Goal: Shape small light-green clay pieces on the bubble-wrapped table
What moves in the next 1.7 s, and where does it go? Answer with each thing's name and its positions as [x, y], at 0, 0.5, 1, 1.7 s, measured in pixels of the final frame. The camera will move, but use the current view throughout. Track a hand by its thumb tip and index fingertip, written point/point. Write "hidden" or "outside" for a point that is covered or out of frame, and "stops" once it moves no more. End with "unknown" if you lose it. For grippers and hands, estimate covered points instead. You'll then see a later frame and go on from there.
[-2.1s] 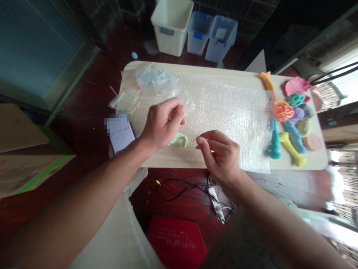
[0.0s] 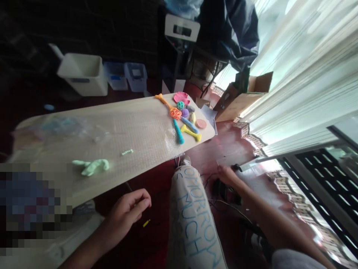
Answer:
black cable: hidden hidden [154, 230] outside
left hand: [149, 198]/[146, 210] [163, 228]/[164, 220] [151, 220]/[151, 219] [113, 249]/[131, 224]

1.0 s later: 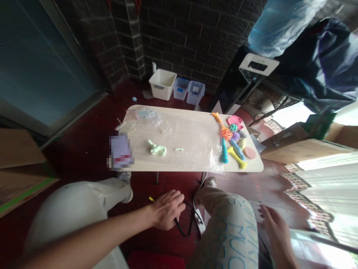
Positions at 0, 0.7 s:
black cable: [180, 227] [153, 231]
left hand: [179, 216]/[178, 215] [163, 216]/[180, 206]

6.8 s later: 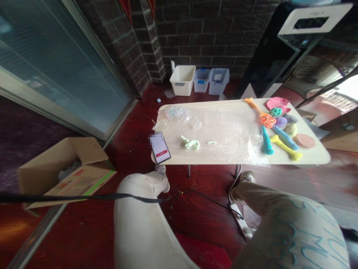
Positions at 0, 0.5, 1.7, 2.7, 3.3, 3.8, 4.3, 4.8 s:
small beaded light-green clay sprig: [212, 143] [212, 143] [212, 143] [212, 143] [212, 142] [215, 133] [208, 129] [199, 130]

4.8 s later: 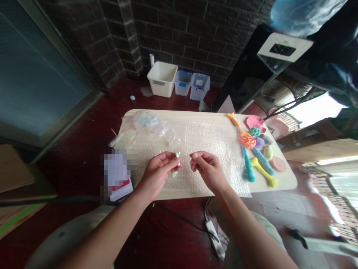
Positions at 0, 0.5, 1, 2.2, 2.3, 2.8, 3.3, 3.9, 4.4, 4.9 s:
small beaded light-green clay sprig: [178, 158] [181, 158] [185, 161] [185, 163] [185, 163] [185, 164] [185, 164] [187, 167] [193, 170] [193, 167]
thin sculpting stick: hidden hidden hidden hidden hidden hidden [192, 163] [195, 160] [203, 157] [205, 158]
left hand: [182, 159]/[179, 159] [186, 161]/[183, 161] [190, 166]/[187, 164] [187, 162]/[187, 165] [187, 162]/[187, 165] [187, 163]/[188, 165] [187, 163]/[187, 166] [190, 167]/[188, 169] [190, 170]/[191, 173] [191, 168]/[192, 167]
right hand: [193, 154]/[191, 158] [193, 162]/[192, 155] [189, 163]/[189, 163] [188, 164]/[187, 162] [187, 164]/[187, 163] [189, 163]/[187, 163] [188, 165]/[188, 165] [193, 161]/[193, 162] [200, 156]/[201, 159] [201, 159]/[201, 161]

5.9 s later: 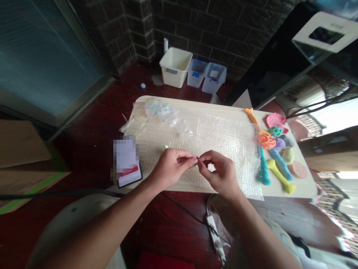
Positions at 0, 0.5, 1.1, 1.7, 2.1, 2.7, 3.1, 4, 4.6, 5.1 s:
thin sculpting stick: hidden hidden [219, 154] [192, 154] hidden hidden hidden hidden hidden hidden
left hand: [200, 160]/[201, 161] [198, 160]/[201, 158] [192, 151]/[191, 149] [178, 135]/[177, 139] [179, 134]/[178, 141] [179, 136]/[180, 143] [179, 135]/[181, 139] [191, 145]/[192, 152] [206, 154]/[205, 164] [207, 158]/[204, 159]
right hand: [198, 162]/[198, 163] [197, 158]/[199, 160] [217, 149]/[214, 157] [188, 157]/[184, 157] [187, 155]/[184, 160] [181, 159]/[174, 158] [180, 165]/[172, 155] [203, 157]/[199, 147] [206, 162]/[203, 161] [208, 163]/[202, 155]

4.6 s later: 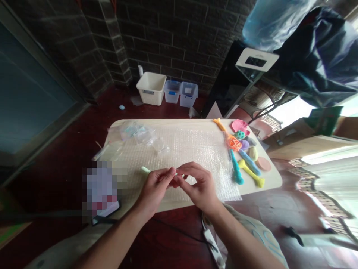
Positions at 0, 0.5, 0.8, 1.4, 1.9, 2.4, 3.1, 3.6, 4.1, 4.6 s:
small beaded light-green clay sprig: hidden hidden hidden [182, 176] [183, 176] [174, 164] [179, 172] [180, 172] [184, 175] [183, 174]
left hand: [177, 169]/[179, 178] [178, 172]/[178, 173] [178, 171]/[180, 175] [181, 180]/[182, 177] [181, 177]/[183, 178] [177, 165]/[176, 161] [183, 173]/[181, 169] [184, 174]/[183, 169] [187, 180]/[186, 175] [186, 180]/[185, 174]
right hand: [177, 176]/[174, 175] [179, 176]/[172, 170] [180, 177]/[173, 173] [200, 163]/[201, 161] [204, 162]/[202, 163] [196, 167]/[195, 164] [193, 170]/[193, 169] [194, 170]/[192, 166] [186, 178]/[188, 176] [187, 176]/[187, 176]

